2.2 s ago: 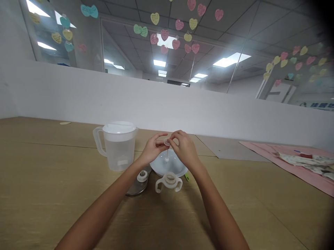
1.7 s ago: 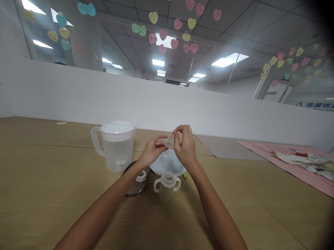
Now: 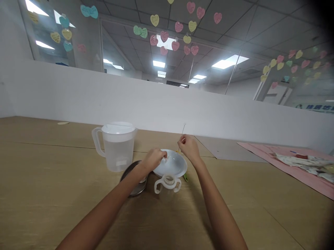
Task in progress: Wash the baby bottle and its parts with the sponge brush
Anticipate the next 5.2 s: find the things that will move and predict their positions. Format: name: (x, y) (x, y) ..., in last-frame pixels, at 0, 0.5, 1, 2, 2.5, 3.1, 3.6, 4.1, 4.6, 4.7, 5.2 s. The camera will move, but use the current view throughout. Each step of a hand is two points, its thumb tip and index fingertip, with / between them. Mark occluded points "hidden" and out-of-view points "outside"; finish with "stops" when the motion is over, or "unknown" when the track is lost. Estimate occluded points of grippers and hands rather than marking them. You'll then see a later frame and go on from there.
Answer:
clear bottle straw with round disc: (165, 158) (164, 155) (167, 147) (169, 178) stops
thin wire straw brush: (182, 137) (167, 163) stops
white bottle collar with nipple: (142, 178) (142, 178) (142, 178) (141, 177) (144, 167) (165, 136) (164, 136) (165, 136) (166, 138) stops
left hand: (162, 158)/(166, 160) (164, 158)/(165, 156) (169, 146)/(169, 141) (145, 174)/(145, 172) (143, 162)/(145, 161) (165, 140)/(169, 133) (164, 137)/(166, 131) (166, 135)/(171, 132) stops
right hand: (181, 142)/(180, 142) (172, 154)/(172, 154) (177, 142)/(178, 143) (167, 175)/(161, 161) (162, 171)/(159, 153) (169, 135)/(163, 137) (166, 138)/(166, 132) (170, 137)/(168, 131) (170, 136)/(168, 133) (169, 136)/(168, 134) (168, 136)/(168, 136)

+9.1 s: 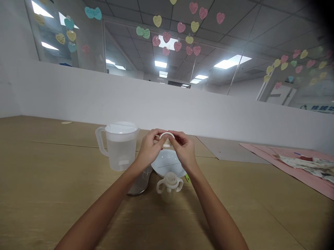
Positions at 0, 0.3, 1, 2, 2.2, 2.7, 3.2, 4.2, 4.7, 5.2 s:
left hand: (168, 135)/(169, 134) (165, 135)/(166, 136) (171, 146)/(171, 129) (169, 136)/(167, 135) (167, 135)/(167, 134) (168, 137)/(168, 136) (164, 131)/(168, 131) (167, 134)/(167, 134) (171, 135)/(171, 135) (166, 134)/(170, 132)
right hand: (170, 136)/(167, 133) (168, 137)/(164, 133) (177, 136)/(172, 131) (169, 137)/(167, 133) (169, 137)/(167, 131) (169, 137)/(170, 131) (173, 134)/(172, 127) (170, 136)/(167, 133) (170, 137)/(169, 134) (173, 134)/(169, 132)

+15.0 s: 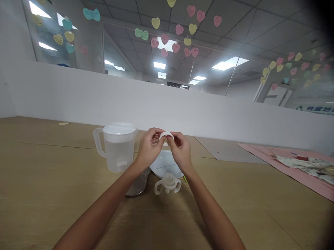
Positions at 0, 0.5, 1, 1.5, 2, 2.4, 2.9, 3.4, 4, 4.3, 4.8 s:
white bottle collar with nipple: (166, 137) (168, 138) (166, 139) (166, 139) (165, 138) (167, 142) (170, 175) (171, 175) (170, 177) stops
left hand: (165, 137)/(166, 134) (166, 138)/(166, 135) (164, 139)/(168, 136) (163, 139)/(166, 137) (163, 138)/(164, 134) (171, 141)/(168, 134) (171, 193)/(164, 169) (169, 189)/(164, 170) stops
right hand: (169, 137)/(166, 134) (170, 137)/(168, 136) (169, 139)/(166, 137) (169, 140)/(166, 135) (167, 139)/(167, 134) (174, 135)/(171, 133) (170, 167)/(170, 164) (171, 179)/(175, 160) (173, 182)/(172, 165) (181, 176)/(180, 166) (169, 180)/(168, 166)

